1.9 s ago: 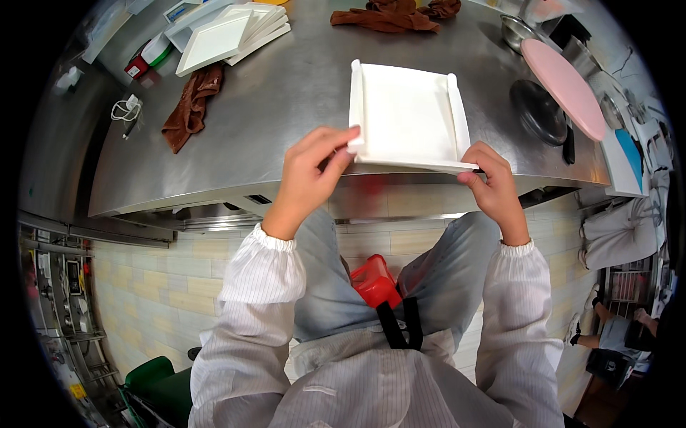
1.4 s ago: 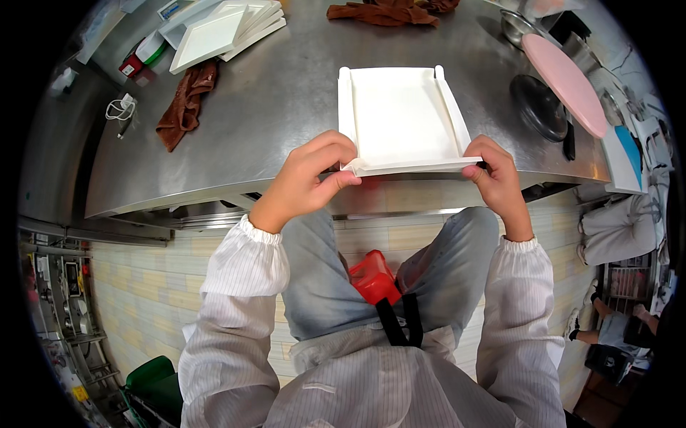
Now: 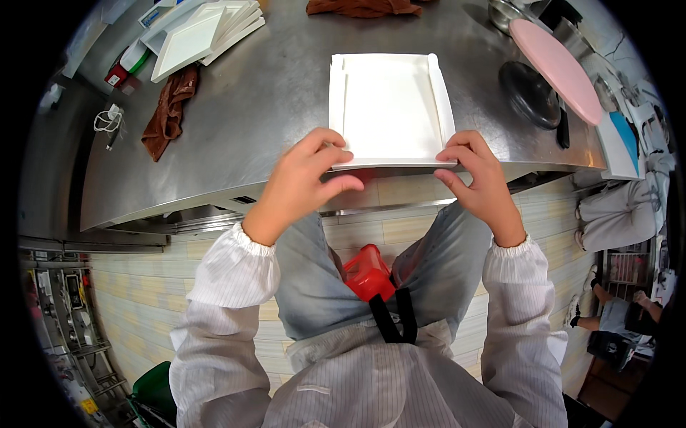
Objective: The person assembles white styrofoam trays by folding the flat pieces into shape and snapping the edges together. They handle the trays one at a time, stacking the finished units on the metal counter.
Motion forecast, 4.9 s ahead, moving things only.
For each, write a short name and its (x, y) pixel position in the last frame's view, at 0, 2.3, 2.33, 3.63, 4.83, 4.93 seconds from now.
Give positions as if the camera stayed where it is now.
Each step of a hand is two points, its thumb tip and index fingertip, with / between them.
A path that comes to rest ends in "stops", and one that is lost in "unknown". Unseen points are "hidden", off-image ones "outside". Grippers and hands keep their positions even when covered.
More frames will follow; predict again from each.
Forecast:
white square folding tray: (390, 110) (374, 106) (372, 105) (372, 133) (397, 104) (397, 102)
left hand: (353, 169)/(346, 161) (382, 195)/(373, 178) (383, 194)/(374, 178) (339, 196)/(343, 154) (332, 139)/(340, 130) (332, 137)/(339, 129)
right hand: (443, 166)/(445, 162) (401, 181)/(400, 177) (402, 181)/(401, 177) (433, 184)/(424, 178) (461, 147)/(461, 144) (462, 146)/(460, 142)

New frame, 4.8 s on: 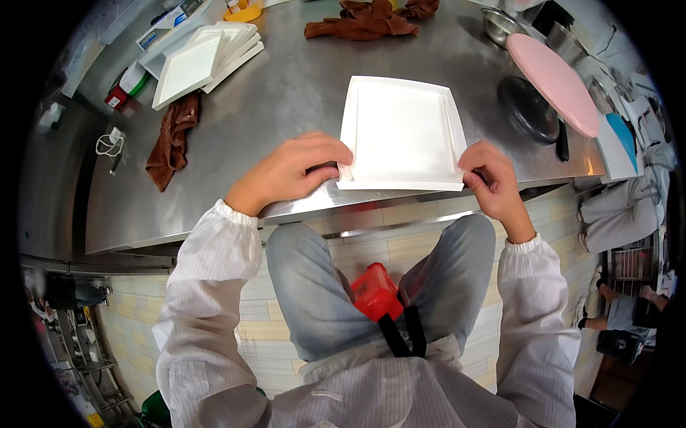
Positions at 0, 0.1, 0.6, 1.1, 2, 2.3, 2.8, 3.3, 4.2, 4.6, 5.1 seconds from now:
white square folding tray: (401, 133) (400, 131) (392, 131) (386, 122) (382, 119) (382, 116) (380, 115) (381, 112) stops
left hand: (338, 171)/(346, 162) (338, 169)/(345, 161) (341, 187)/(350, 171) (348, 162)/(340, 155) (336, 171)/(339, 156) (340, 168)/(341, 151) (327, 173)/(335, 153) (322, 157)/(319, 149) (338, 154)/(334, 134) (348, 141)/(344, 136) (349, 164)/(345, 150)
right hand: (465, 171)/(464, 170) (465, 170)/(463, 167) (465, 179)/(447, 161) (444, 162)/(443, 149) (437, 168)/(438, 145) (435, 164)/(434, 141) (444, 174)/(434, 144) (447, 149)/(444, 146) (438, 159)/(442, 151) (434, 149)/(440, 150) (430, 157)/(433, 148)

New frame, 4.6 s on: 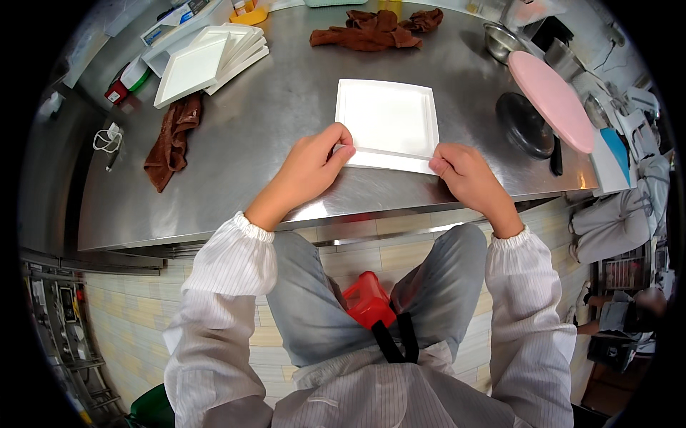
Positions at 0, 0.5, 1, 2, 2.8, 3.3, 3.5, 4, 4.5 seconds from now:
white square folding tray: (387, 124) (386, 125) (384, 126) (389, 126) (404, 145) (410, 126) (412, 120) (410, 117) (406, 119)
left hand: (350, 151)/(345, 146) (349, 174)/(346, 161) (349, 168)/(350, 160) (399, 183)/(407, 179) (422, 202)/(418, 193) (376, 162)/(368, 160) (382, 158)/(381, 156) (386, 165)/(401, 167) (387, 176)/(393, 154)
right hand: (432, 162)/(438, 164) (428, 170)/(431, 161) (421, 183)/(419, 164) (420, 190)/(423, 171) (432, 205)/(437, 196) (440, 171)/(443, 170) (431, 172)/(436, 171) (428, 200)/(430, 176) (457, 163)/(454, 152)

